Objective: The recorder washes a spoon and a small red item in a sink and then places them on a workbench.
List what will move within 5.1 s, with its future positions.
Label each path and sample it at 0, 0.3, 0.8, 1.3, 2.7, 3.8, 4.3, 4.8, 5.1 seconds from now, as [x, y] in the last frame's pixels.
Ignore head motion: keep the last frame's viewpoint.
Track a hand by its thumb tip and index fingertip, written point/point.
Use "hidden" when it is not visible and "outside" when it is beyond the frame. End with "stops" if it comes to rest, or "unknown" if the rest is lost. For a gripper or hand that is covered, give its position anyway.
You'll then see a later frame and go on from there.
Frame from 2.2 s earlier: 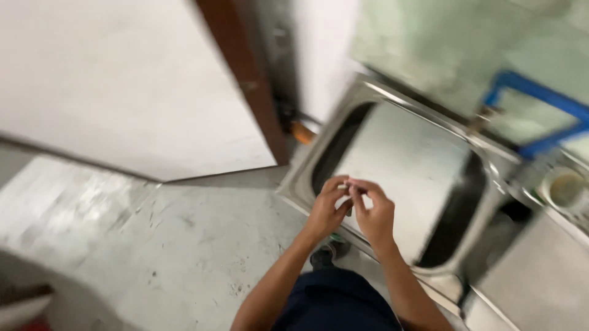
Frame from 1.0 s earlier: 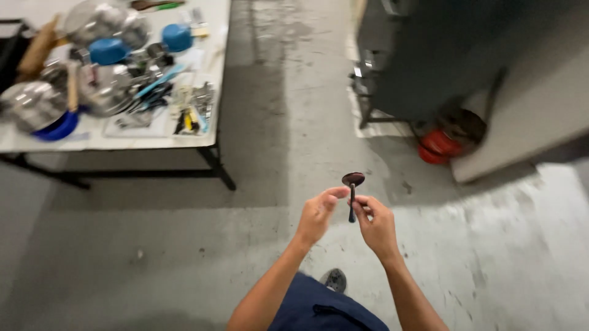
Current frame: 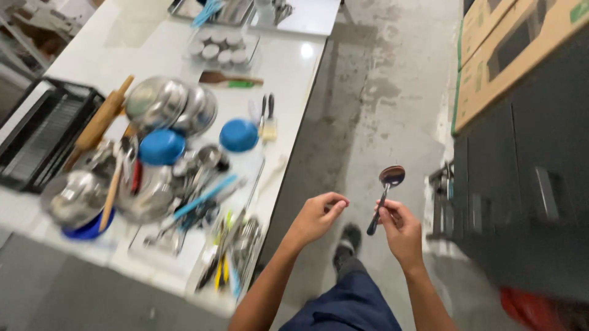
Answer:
metal spoon: [385, 195] [369, 156] [350, 124] [348, 109] hidden hidden hidden hidden hidden
left hand: [344, 205]/[346, 204] [323, 164]/[326, 165] [296, 149]/[304, 154] [300, 128]/[301, 133] outside outside unknown
right hand: [381, 209]/[379, 202] [366, 171]/[365, 164] [349, 137]/[349, 133] [348, 116]/[348, 115] outside outside unknown

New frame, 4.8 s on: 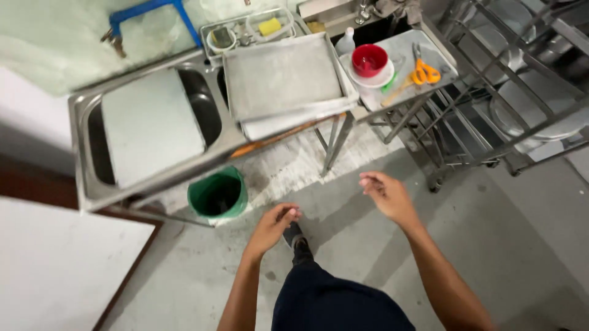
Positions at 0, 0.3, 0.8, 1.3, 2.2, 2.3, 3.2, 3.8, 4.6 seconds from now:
small red plastic cone: hidden hidden hidden [353, 22] [178, 114] [169, 110] [163, 110] [166, 114] [171, 118]
brass faucet handle: [109, 38] [109, 38] [109, 38] [109, 38] [123, 73] [120, 74] [98, 64] stops
left hand: [294, 211]/[298, 208] [291, 129]/[296, 129] [283, 77]/[287, 76] [221, 90]/[225, 90] [147, 75]/[136, 75] [148, 78]/[149, 82] [149, 104]/[166, 111] [155, 111]/[174, 117] [163, 110]/[166, 115]
right hand: [363, 182]/[361, 175] [357, 109]/[359, 106] [360, 68]/[365, 65] [349, 28]/[354, 22] [171, 102]/[170, 101] [168, 103]/[169, 103] [155, 113]/[153, 115] [146, 117]/[158, 117] [178, 115]/[174, 119]

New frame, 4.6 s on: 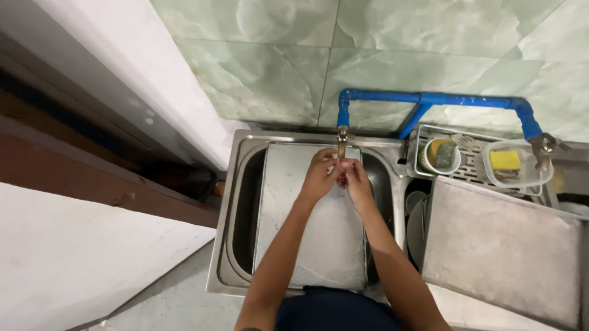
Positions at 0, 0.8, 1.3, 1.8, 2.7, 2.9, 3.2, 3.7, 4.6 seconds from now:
small red plastic cone: [342, 168] [346, 160] [342, 159] [339, 158] [333, 155] [339, 157] [340, 154] [332, 152] [336, 156]
left hand: [344, 162]/[342, 166] [344, 159]/[349, 159] [346, 168]/[344, 167] [343, 162]/[347, 157] [345, 158]/[335, 159] [346, 161]/[344, 159] [352, 158]/[338, 156] [338, 154]/[339, 148] [323, 150]/[337, 152]
right hand: [348, 164]/[341, 165] [357, 152]/[345, 159] [347, 147]/[340, 161] [346, 148]/[337, 157] [348, 152]/[340, 158] [350, 151]/[341, 160] [350, 150]/[342, 169] [352, 152]/[348, 145] [340, 152]/[338, 158]

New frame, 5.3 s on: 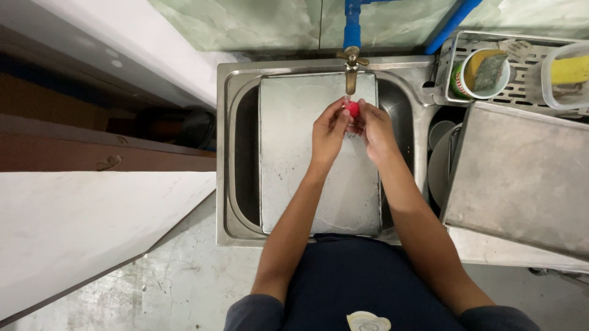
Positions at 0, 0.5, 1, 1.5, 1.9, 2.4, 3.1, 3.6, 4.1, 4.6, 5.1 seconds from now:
small red plastic cone: [352, 109] [347, 113] [342, 110] [347, 106] [346, 104] [344, 110] [358, 108] [357, 103] [354, 109] [341, 110] [354, 112]
left hand: [347, 112]/[346, 97] [341, 111]/[343, 103] [334, 109]/[349, 118] [341, 107]/[342, 102] [345, 111]/[340, 108] [335, 111]/[348, 117] [332, 103]/[348, 111] [361, 106]/[361, 98] [360, 110]/[362, 106] [333, 98]/[327, 95] [358, 121]/[356, 100]
right hand: [362, 98]/[355, 112] [355, 104]/[349, 118] [342, 115]/[355, 93] [346, 115]/[350, 98] [354, 108]/[354, 101] [338, 123]/[349, 101] [343, 104]/[344, 108] [359, 78]/[351, 93] [358, 100]/[352, 89] [379, 105]/[380, 93] [459, 75]/[468, 69]

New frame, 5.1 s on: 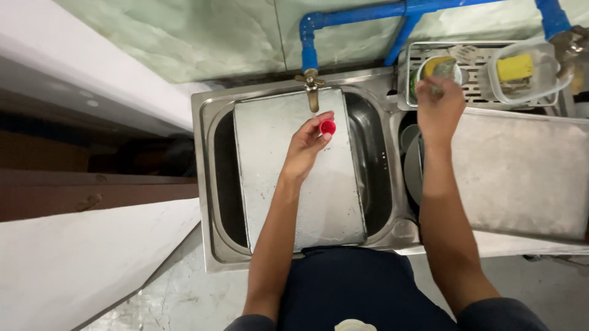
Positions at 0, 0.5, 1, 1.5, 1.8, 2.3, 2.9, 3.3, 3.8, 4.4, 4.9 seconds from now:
small red plastic cone: [328, 128] [319, 121] [324, 122] [327, 120] [340, 139] [327, 125] [417, 153] [417, 171] [345, 154] [354, 172] outside
brass faucet handle: [310, 80] [310, 80] [310, 80] [310, 80] [330, 76] [338, 79] [346, 84] [346, 84] [346, 84] [346, 84] hidden
left hand: [333, 136]/[329, 117] [327, 128]/[319, 112] [301, 112]/[308, 113] [302, 104]/[286, 94] [352, 73]/[311, 69] [318, 100]/[326, 104] [283, 142]/[306, 132] [323, 163]/[331, 148] [341, 169]/[333, 150] [315, 209]/[309, 198] outside
right hand: [420, 85]/[427, 79] [329, 136]/[320, 122] [318, 131]/[329, 127] [312, 128]/[317, 113] [322, 122]/[321, 115] [330, 125]/[321, 116] [430, 161]/[399, 134] [427, 180]/[409, 148] [342, 166]/[342, 142] [349, 188]/[349, 161] outside

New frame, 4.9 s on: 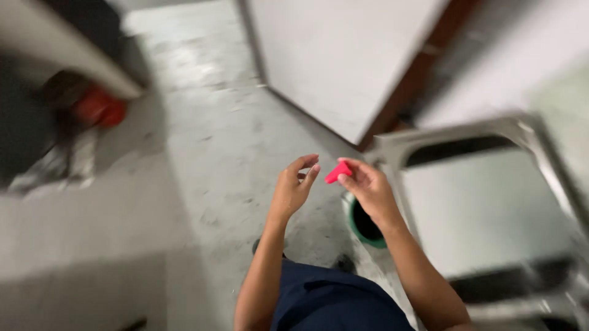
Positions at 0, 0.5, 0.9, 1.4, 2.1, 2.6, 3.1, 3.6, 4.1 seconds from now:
small red plastic cone: [339, 172] [388, 272] outside outside outside outside outside outside outside
left hand: [318, 167]/[317, 157] [407, 258]/[414, 262] outside outside outside outside outside outside outside
right hand: [338, 180]/[342, 160] [384, 270]/[398, 280] outside outside outside outside outside outside outside

